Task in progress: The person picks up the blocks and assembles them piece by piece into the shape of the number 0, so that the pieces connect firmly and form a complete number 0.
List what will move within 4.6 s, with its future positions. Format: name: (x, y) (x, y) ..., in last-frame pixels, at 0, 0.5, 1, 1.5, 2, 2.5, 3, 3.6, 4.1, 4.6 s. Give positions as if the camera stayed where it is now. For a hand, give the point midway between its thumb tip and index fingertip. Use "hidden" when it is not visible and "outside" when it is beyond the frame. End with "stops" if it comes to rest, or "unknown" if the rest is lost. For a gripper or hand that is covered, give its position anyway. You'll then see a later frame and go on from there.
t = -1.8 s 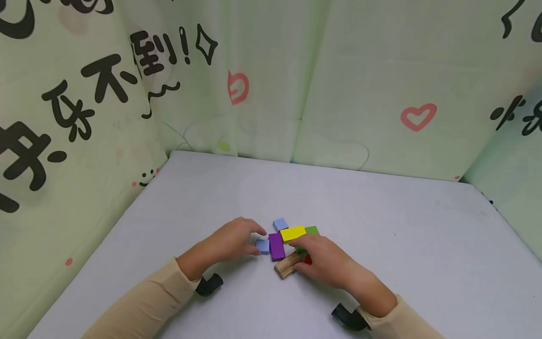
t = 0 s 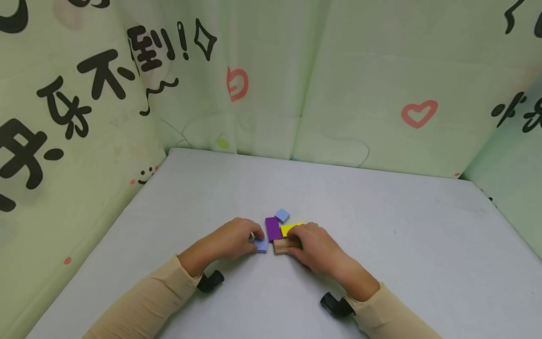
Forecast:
natural wood rectangular block: (285, 246) (284, 249) (283, 257) (280, 264) (279, 264) (279, 265) (276, 266) (275, 265) (272, 266) (268, 268)
right hand: (295, 243) (295, 246) (292, 255) (290, 261) (291, 260) (291, 262) (289, 263) (288, 263) (286, 264) (281, 265)

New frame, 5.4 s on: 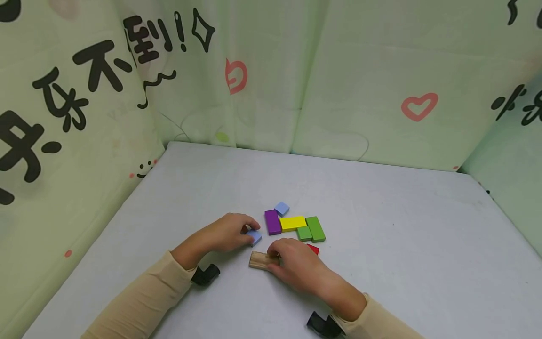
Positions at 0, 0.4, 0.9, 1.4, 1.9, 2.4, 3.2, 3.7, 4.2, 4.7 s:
left hand: (264, 233) (264, 233) (264, 236) (263, 237) (262, 238) (262, 239) (265, 248) stops
right hand: (277, 260) (276, 259) (275, 259) (275, 259) (274, 258) (275, 259) (275, 259) (276, 257) (300, 245) (313, 246)

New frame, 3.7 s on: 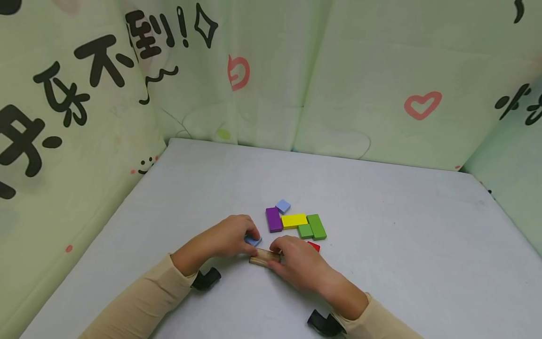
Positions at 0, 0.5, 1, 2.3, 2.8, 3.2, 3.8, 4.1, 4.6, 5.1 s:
red square block: (315, 247) (315, 247) (311, 250) (303, 248) (299, 249) (295, 248) (291, 248) stops
right hand: (277, 255) (301, 243) (314, 245) (312, 245) (307, 245) (302, 244) (298, 244) stops

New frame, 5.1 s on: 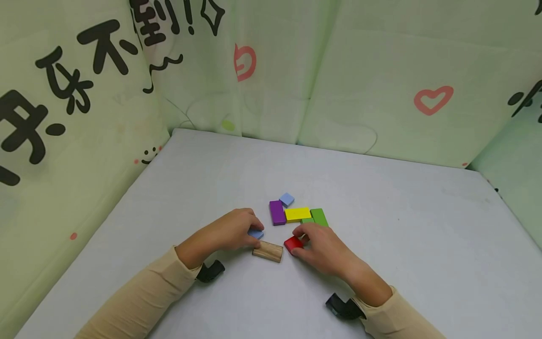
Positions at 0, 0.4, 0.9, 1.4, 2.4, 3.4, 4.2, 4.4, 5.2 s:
long green block: (319, 218) (319, 218) (319, 218) (319, 218) (319, 218) (320, 220) (316, 219) (314, 218) (300, 214)
green square block: (307, 221) (307, 221) (307, 221) (307, 221) (307, 221) (307, 221) (303, 225) (300, 224) (286, 221)
yellow rectangular block: (298, 214) (298, 214) (298, 214) (298, 214) (298, 214) (298, 214) (296, 213) (294, 212) (281, 208)
purple rectangular block: (278, 213) (278, 213) (278, 213) (278, 213) (278, 213) (278, 213) (277, 212) (275, 212) (263, 210)
right hand: (300, 242) (298, 243) (295, 245) (290, 247) (294, 242) (328, 218) (323, 215) (321, 215) (307, 212)

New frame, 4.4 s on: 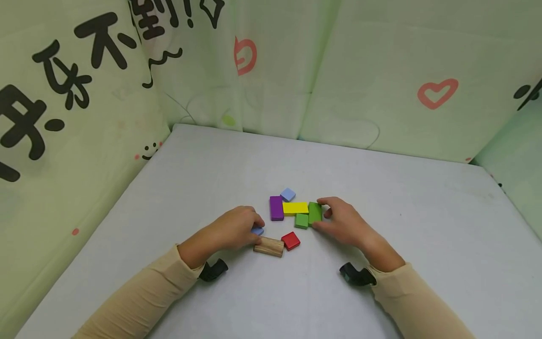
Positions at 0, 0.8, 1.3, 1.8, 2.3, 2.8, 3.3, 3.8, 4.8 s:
long green block: (315, 214) (301, 210) (292, 208) (287, 204) (289, 204) (297, 210) (298, 215) stops
green square block: (302, 220) (287, 217) (278, 215) (273, 212) stops
yellow rectangular block: (296, 208) (282, 204) (274, 202) (268, 199) stops
purple rectangular block: (276, 208) (264, 206) (255, 202) (250, 201) stops
right hand: (322, 211) (308, 208) (300, 206) (294, 202) (296, 202) (305, 208) (306, 213) (306, 217) (306, 219)

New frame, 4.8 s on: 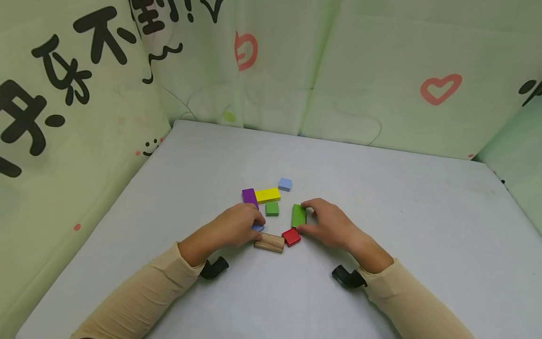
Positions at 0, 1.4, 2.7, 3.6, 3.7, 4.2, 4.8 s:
right hand: (307, 216) (307, 217) (295, 216) (285, 207) stops

